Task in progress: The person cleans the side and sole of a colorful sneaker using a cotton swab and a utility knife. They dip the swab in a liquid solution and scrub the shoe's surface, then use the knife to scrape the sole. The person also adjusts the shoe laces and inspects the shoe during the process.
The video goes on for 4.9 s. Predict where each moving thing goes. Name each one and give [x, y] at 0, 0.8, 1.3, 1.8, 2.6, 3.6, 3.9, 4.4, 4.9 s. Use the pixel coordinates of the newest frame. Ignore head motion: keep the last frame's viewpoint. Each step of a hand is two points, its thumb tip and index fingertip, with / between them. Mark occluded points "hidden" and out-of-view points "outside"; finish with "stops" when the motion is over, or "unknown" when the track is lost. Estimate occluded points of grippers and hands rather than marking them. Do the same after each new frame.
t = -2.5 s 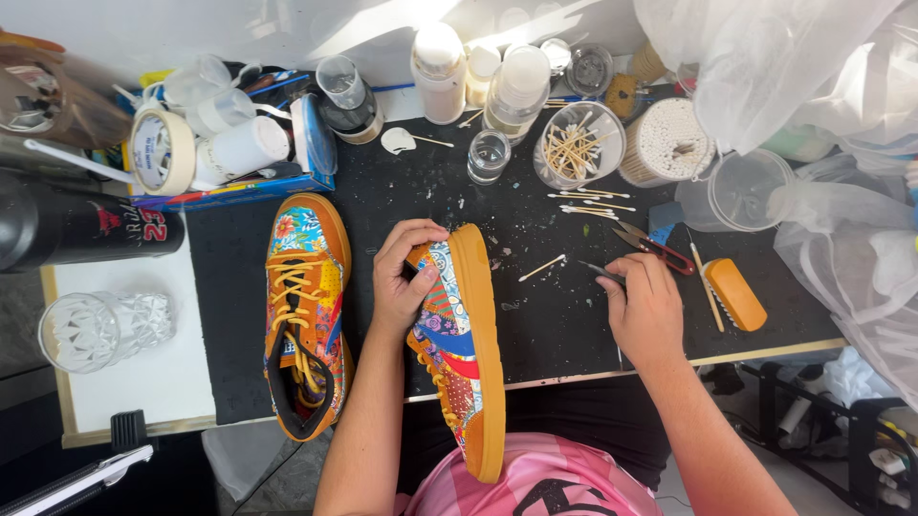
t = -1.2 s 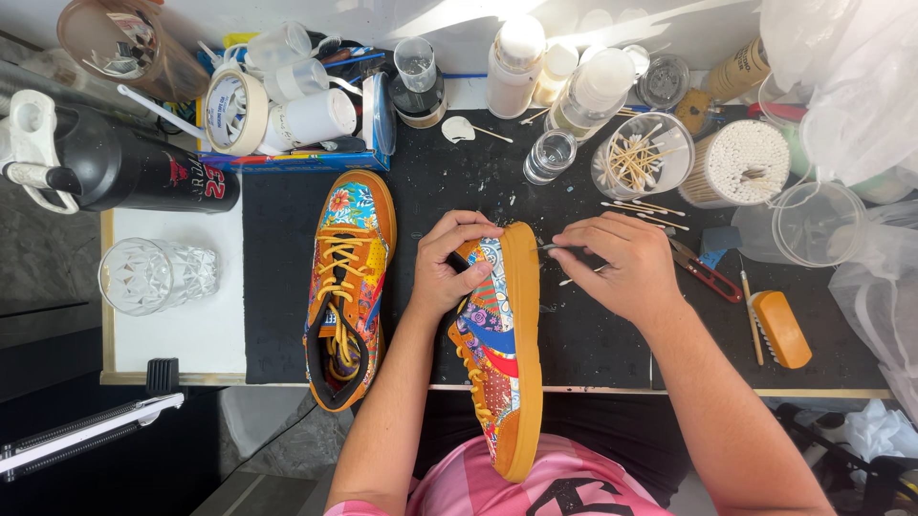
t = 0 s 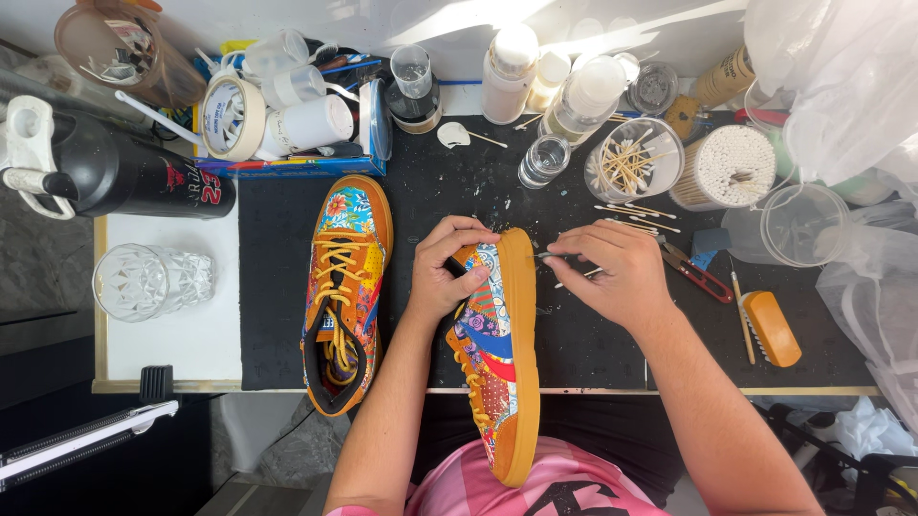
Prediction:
gray utility knife: [585, 258] [559, 243] [561, 258] [584, 262] [595, 274] [611, 241] [601, 251] [616, 263] [664, 315]
left hand: [488, 269]/[492, 239] [490, 270]/[492, 240] [491, 271]/[494, 241] [490, 272]/[493, 240] [489, 270]/[492, 240] [490, 270]/[492, 240] [491, 273]/[493, 241] [487, 269]/[491, 241] [525, 283]/[514, 220]
right hand: [552, 260]/[554, 247] [548, 254]/[553, 242] [551, 269]/[554, 258] [549, 266]/[553, 257] [549, 272]/[554, 263] [553, 247]/[563, 236] [554, 256]/[565, 244] [574, 270]/[585, 257] [623, 292]/[631, 289]

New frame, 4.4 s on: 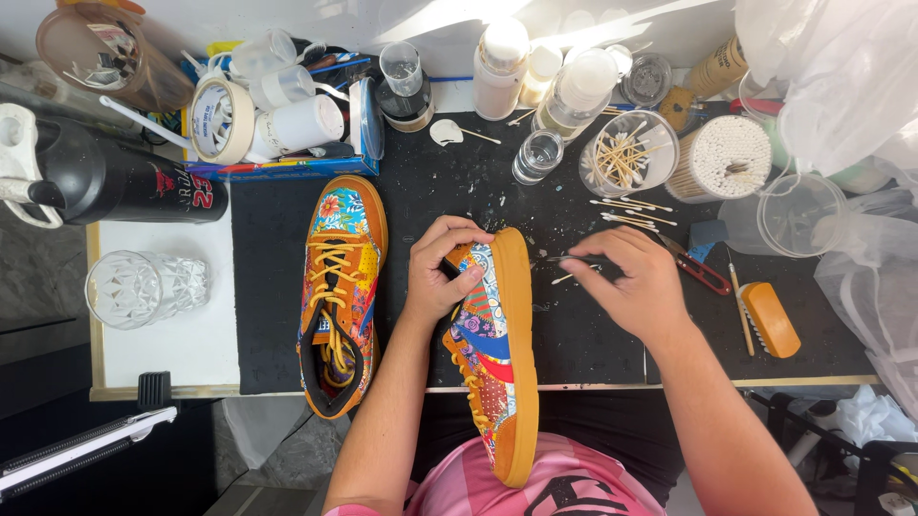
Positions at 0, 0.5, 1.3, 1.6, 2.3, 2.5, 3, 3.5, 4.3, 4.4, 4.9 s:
colorful patterned sneaker with orange sole: [498, 353] [500, 353] [496, 353] [502, 353] [491, 354] [491, 354] [491, 352] [486, 286] [483, 282] stops
gray utility knife: [595, 262] [648, 303] [683, 311] stops
wooden cotton swab: [568, 277] [568, 277] [566, 265] [621, 219] [593, 219] [586, 219] [568, 218] [600, 278] [602, 279] [590, 279] [606, 258]
left hand: [481, 269]/[485, 240] [519, 282]/[507, 219] [520, 233]/[503, 235] [525, 237]/[512, 221] [467, 241]/[481, 228] [481, 259]/[487, 234] [525, 308]/[439, 223] [543, 281]/[540, 207] [528, 256]/[508, 229] stops
right hand: [568, 267]/[579, 254] [619, 289]/[626, 285] [580, 264]/[584, 257] [613, 197]/[614, 190] [548, 142]/[552, 142] [544, 146]/[555, 146] [589, 222]/[586, 209] [594, 285]/[595, 270] [584, 281]/[588, 277] [573, 283]/[577, 278] [584, 261]/[588, 261]

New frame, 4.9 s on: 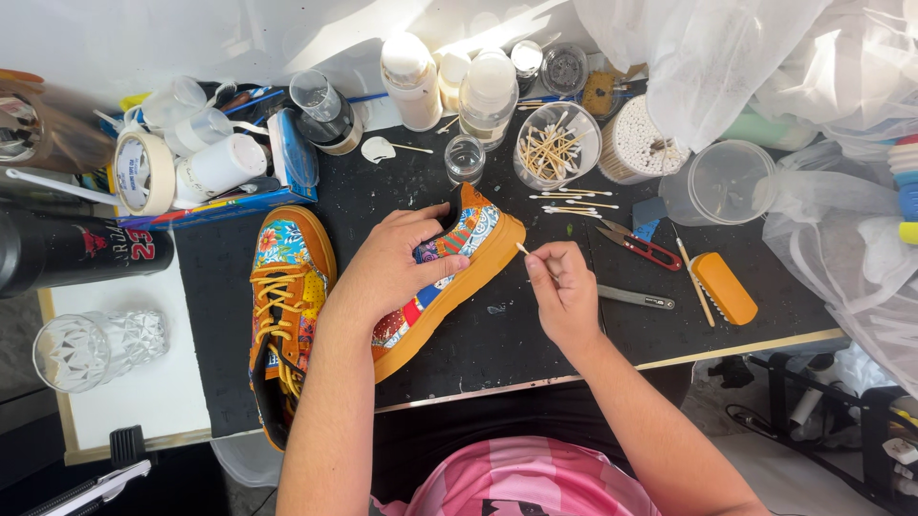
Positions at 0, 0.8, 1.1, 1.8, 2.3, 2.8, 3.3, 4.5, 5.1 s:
wooden cotton swab: [531, 255] [541, 233] [525, 242] [518, 260] [524, 248] [531, 247] [531, 237] [494, 148] hidden
right hand: [531, 259]/[535, 258] [541, 233]/[542, 236] [528, 247]/[529, 246] [521, 264]/[526, 269] [531, 251]/[535, 260] [537, 250]/[540, 261] [536, 237]/[541, 250] [497, 151]/[495, 142] [461, 148]/[464, 148]

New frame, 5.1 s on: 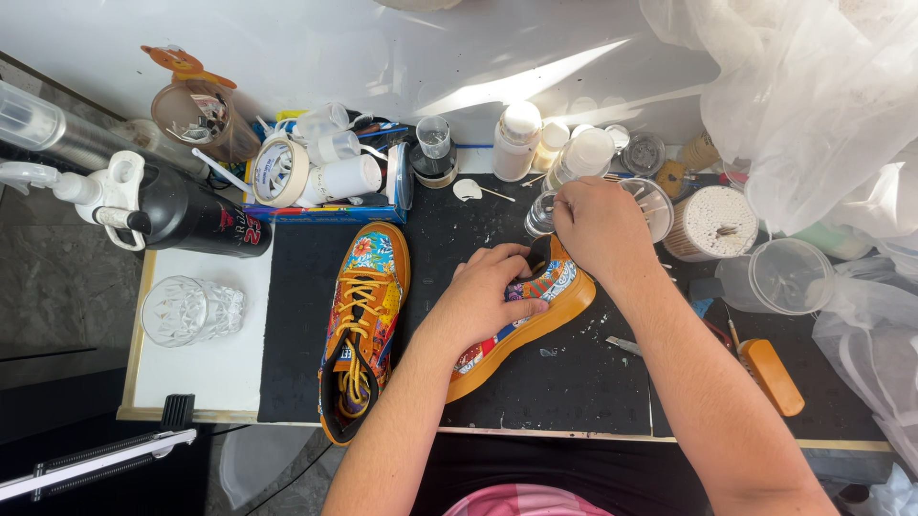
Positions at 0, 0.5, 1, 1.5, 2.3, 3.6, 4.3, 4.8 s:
wooden cotton swab: hidden hidden [600, 274] [594, 300] [580, 307] [573, 323] [567, 317] [574, 312]
right hand: [561, 205]/[562, 206] [560, 205]/[559, 205] [614, 279]/[612, 270] [601, 307]/[597, 307] [585, 312]/[585, 315] [577, 331]/[575, 335] [574, 325]/[572, 333] [581, 324]/[577, 330]

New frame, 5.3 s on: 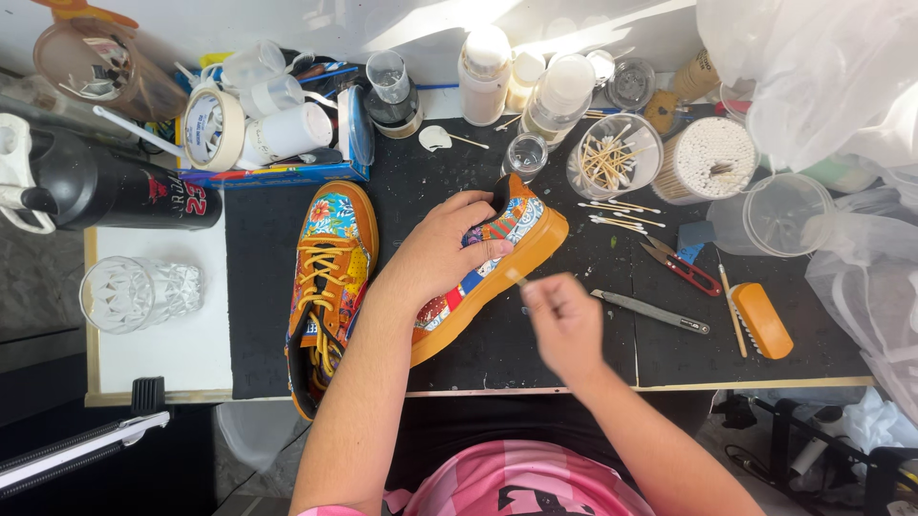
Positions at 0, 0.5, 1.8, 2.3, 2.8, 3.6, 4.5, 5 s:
colorful patterned sneaker with orange sole: [472, 278] [474, 278] [477, 275] [475, 276] [475, 276] [476, 274] [477, 280] [465, 296]
wooden cotton swab: [522, 284] [511, 293] [519, 284] [508, 295] [525, 286] [528, 293] [543, 152] [562, 161]
left hand: [509, 249]/[499, 217] [511, 249]/[499, 217] [512, 248]/[497, 217] [511, 249]/[497, 218] [509, 248]/[495, 216] [512, 249]/[497, 214] [516, 257]/[503, 218] [506, 272]/[488, 240]
right hand: [530, 289]/[529, 295] [518, 303]/[521, 309] [525, 291]/[525, 299] [513, 303]/[516, 311] [531, 296]/[532, 305] [536, 303]/[535, 306] [530, 146]/[532, 149] [568, 165]/[568, 161]

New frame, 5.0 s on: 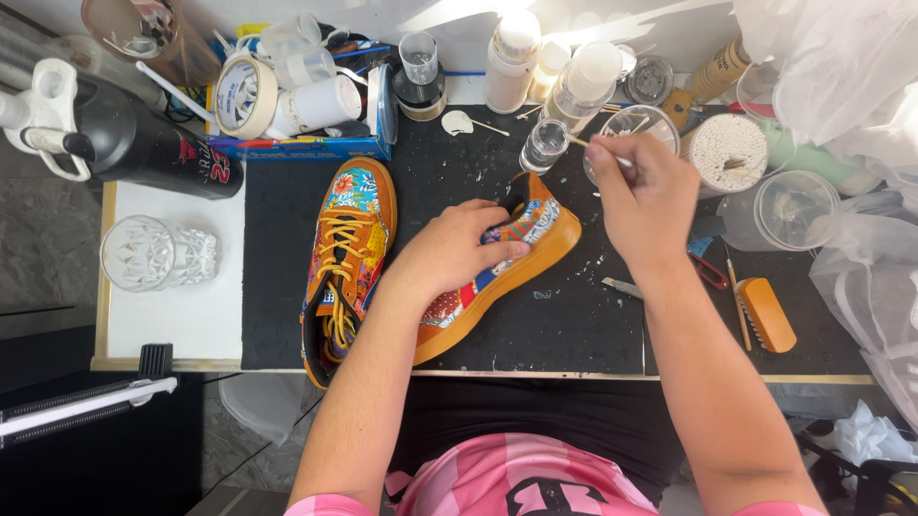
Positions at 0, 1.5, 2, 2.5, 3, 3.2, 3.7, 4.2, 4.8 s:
colorful patterned sneaker with orange sole: [483, 275] [453, 256] [461, 264] [459, 262] [457, 263] stops
wooden cotton swab: [591, 146] [472, 292] [489, 286] [488, 291] [485, 286] [504, 259] [506, 259] [495, 275] [508, 272]
left hand: [528, 252]/[508, 223] [481, 218]/[460, 198] [491, 223]/[464, 194] [491, 224]/[462, 191] [489, 218]/[459, 186] [489, 218]/[458, 188] [490, 220]/[458, 186] [489, 221]/[459, 188] [488, 218]/[460, 203]
right hand: [597, 150]/[596, 147] [483, 300]/[482, 304] [494, 291]/[492, 300] [497, 290]/[496, 296] [494, 291]/[492, 297] [505, 272]/[499, 277] [509, 270]/[507, 262] [497, 285]/[493, 278] [510, 276]/[508, 272]

